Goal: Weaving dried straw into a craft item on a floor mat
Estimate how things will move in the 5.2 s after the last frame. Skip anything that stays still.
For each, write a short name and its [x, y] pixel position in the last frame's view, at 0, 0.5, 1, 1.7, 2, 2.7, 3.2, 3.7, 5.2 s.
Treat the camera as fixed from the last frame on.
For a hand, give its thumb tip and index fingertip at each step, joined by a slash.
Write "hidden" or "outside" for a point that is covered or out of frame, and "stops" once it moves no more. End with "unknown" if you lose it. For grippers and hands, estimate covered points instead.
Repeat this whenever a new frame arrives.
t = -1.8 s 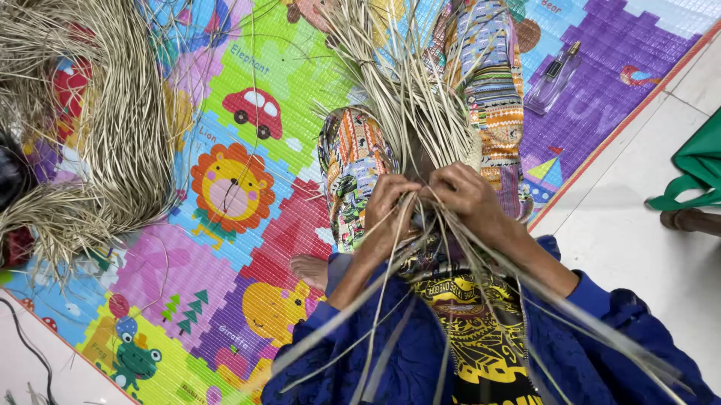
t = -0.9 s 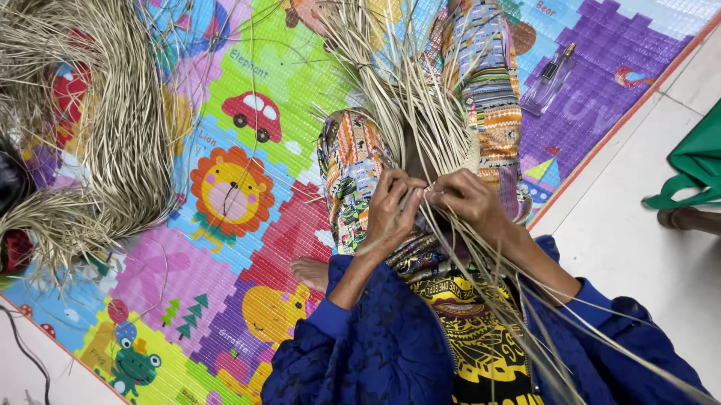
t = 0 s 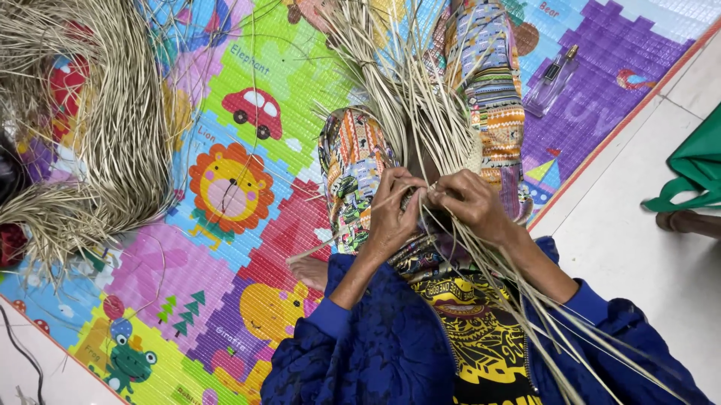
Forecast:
left hand: [421, 192]/[423, 189] [423, 191]/[423, 178] [425, 190]/[424, 188] [421, 195]/[423, 189] [422, 193]/[423, 183] [427, 189]/[426, 175] [426, 190]/[427, 184] [431, 187]/[428, 185] [460, 151]/[436, 132]
right hand: [434, 195]/[439, 198] [466, 149]/[474, 143] [441, 190]/[440, 177] [432, 216]/[436, 200] [432, 193]/[436, 184] [444, 189]/[444, 184] [449, 200]/[449, 195] [432, 231]/[436, 226] [468, 169]/[460, 158]

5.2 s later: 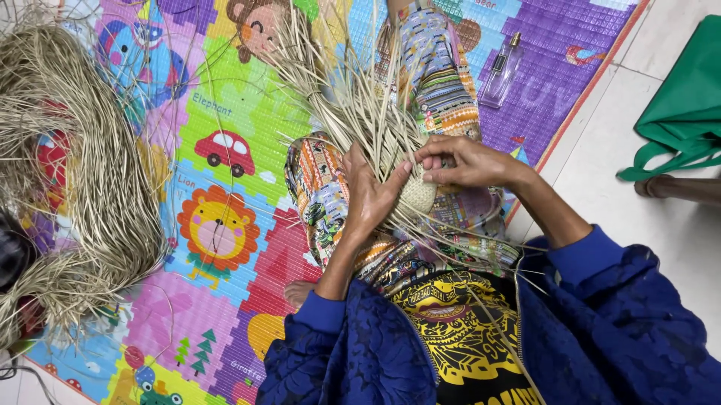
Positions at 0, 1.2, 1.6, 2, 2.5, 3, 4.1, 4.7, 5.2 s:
left hand: [414, 164]/[391, 149] [406, 193]/[379, 157] [405, 197]/[383, 161] [405, 195]/[391, 161] [406, 197]/[399, 175] [409, 192]/[398, 172] [414, 189]/[398, 164] [412, 185]/[402, 173] [417, 187]/[408, 177]
right hand: [428, 178]/[420, 168] [409, 198]/[405, 186] [403, 191]/[419, 179] [417, 198]/[425, 188] [426, 199]/[427, 182] [425, 200]/[420, 193] [418, 183]/[425, 177] [414, 176]/[416, 170] [424, 185]/[424, 166]

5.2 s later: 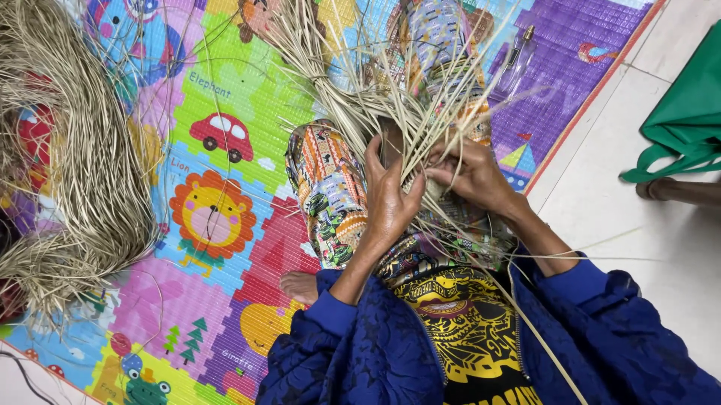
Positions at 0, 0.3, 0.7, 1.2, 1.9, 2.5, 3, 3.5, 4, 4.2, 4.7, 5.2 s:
partly woven straw piece with long loose strands: [415, 155] [416, 156] [415, 156] [416, 155] [415, 155] [415, 152] [414, 154] [416, 176] [417, 170] [417, 170] [416, 156] [419, 164]
left hand: [422, 176]/[413, 165] [421, 177]/[412, 168] [421, 176]/[413, 177] [420, 172]/[409, 157] [422, 173]/[416, 164] [424, 169]/[408, 149] [434, 164]/[415, 150] [417, 133]/[410, 129] [297, 96]/[320, 127] [406, 177]/[419, 162] [436, 193]/[437, 154] [453, 232]/[448, 183]
right hand: [429, 175]/[430, 155] [434, 168]/[431, 159] [430, 177]/[429, 171] [428, 165]/[427, 159] [434, 178]/[434, 171] [431, 161]/[433, 157] [448, 181]/[448, 167] [490, 256]/[484, 262] [534, 215]/[553, 169] [461, 204]/[470, 177] [484, 245]/[478, 242] [463, 222]/[456, 172]

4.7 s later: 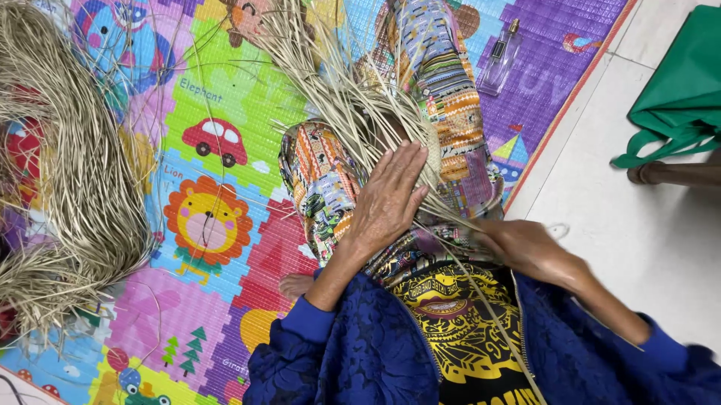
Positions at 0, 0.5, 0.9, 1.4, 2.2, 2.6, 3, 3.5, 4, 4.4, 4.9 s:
partly woven straw piece with long loose strands: [406, 152] [409, 160] [404, 162] [403, 164] [402, 157] [401, 153] [406, 149] [408, 151] [408, 157] [405, 162] [401, 166]
left hand: [427, 188]/[426, 149] [447, 227]/[440, 179] [450, 228]/[447, 197] [446, 224]/[451, 192] [450, 210]/[445, 188] [437, 174]/[429, 172] [425, 162]/[422, 157] [410, 157]/[410, 156] [389, 187]/[390, 188] [367, 200]/[369, 198] [374, 201]/[376, 192]
right hand: [478, 239]/[472, 237] [455, 216]/[446, 167] [429, 161]/[427, 157] [430, 160]/[429, 155] [430, 164]/[429, 158] [376, 199]/[370, 193] [447, 143]/[442, 135] [435, 163]/[429, 161] [439, 166]/[431, 160] [437, 172]/[424, 159] [417, 184]/[405, 179]

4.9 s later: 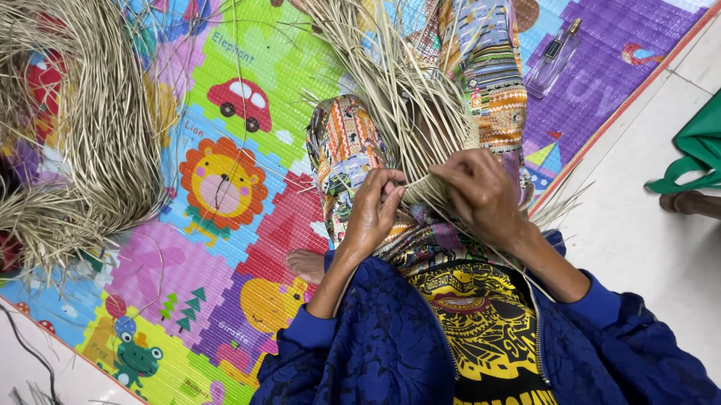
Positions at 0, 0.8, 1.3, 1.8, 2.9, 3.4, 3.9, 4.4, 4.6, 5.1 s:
partly woven straw piece with long loose strands: [437, 155] [439, 151] [440, 154] [440, 154] [439, 151] [442, 150] [440, 151] [440, 148] [439, 143] [428, 139]
left hand: [398, 188]/[402, 179] [400, 192]/[401, 189] [399, 190]/[403, 187] [408, 188]/[402, 190] [403, 186]/[401, 187] [403, 187]/[404, 185] [327, 101]/[327, 112] [299, 185]/[286, 169] [292, 181]/[290, 178] [303, 170]/[305, 169]
right hand: [446, 176]/[435, 170] [410, 187]/[407, 171] [422, 198]/[424, 200] [423, 203]/[423, 206] [476, 212]/[472, 226] [415, 190]/[416, 183] [411, 183]/[420, 188] [411, 182]/[419, 184] [407, 180]/[416, 185] [394, 183]/[403, 188]

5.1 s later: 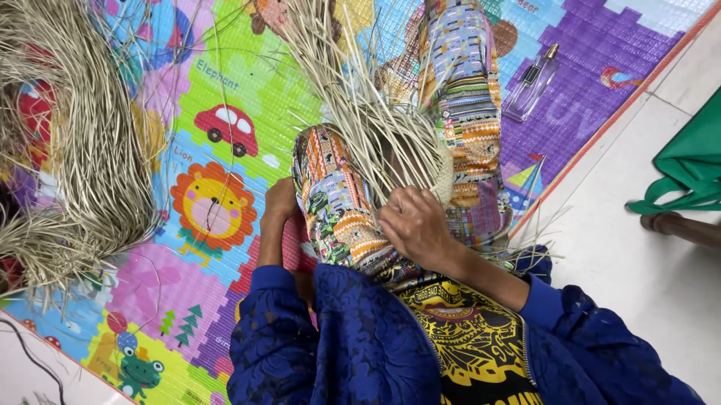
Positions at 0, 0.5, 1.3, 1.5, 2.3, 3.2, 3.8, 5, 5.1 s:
left hand: [296, 195]/[298, 193] [373, 213]/[374, 199] [377, 218]/[374, 211] [377, 219]/[374, 215] [387, 218]/[383, 209] [384, 213]/[380, 207] [383, 214]/[384, 210] [391, 211]/[397, 191] [383, 206]/[380, 183]
right hand: [381, 214]/[390, 219] [451, 177]/[451, 160] [386, 218]/[388, 216] [377, 203]/[390, 205] [371, 198]/[378, 192] [390, 227]/[391, 225] [386, 229]/[400, 212] [401, 213]/[399, 186] [402, 208]/[402, 192]

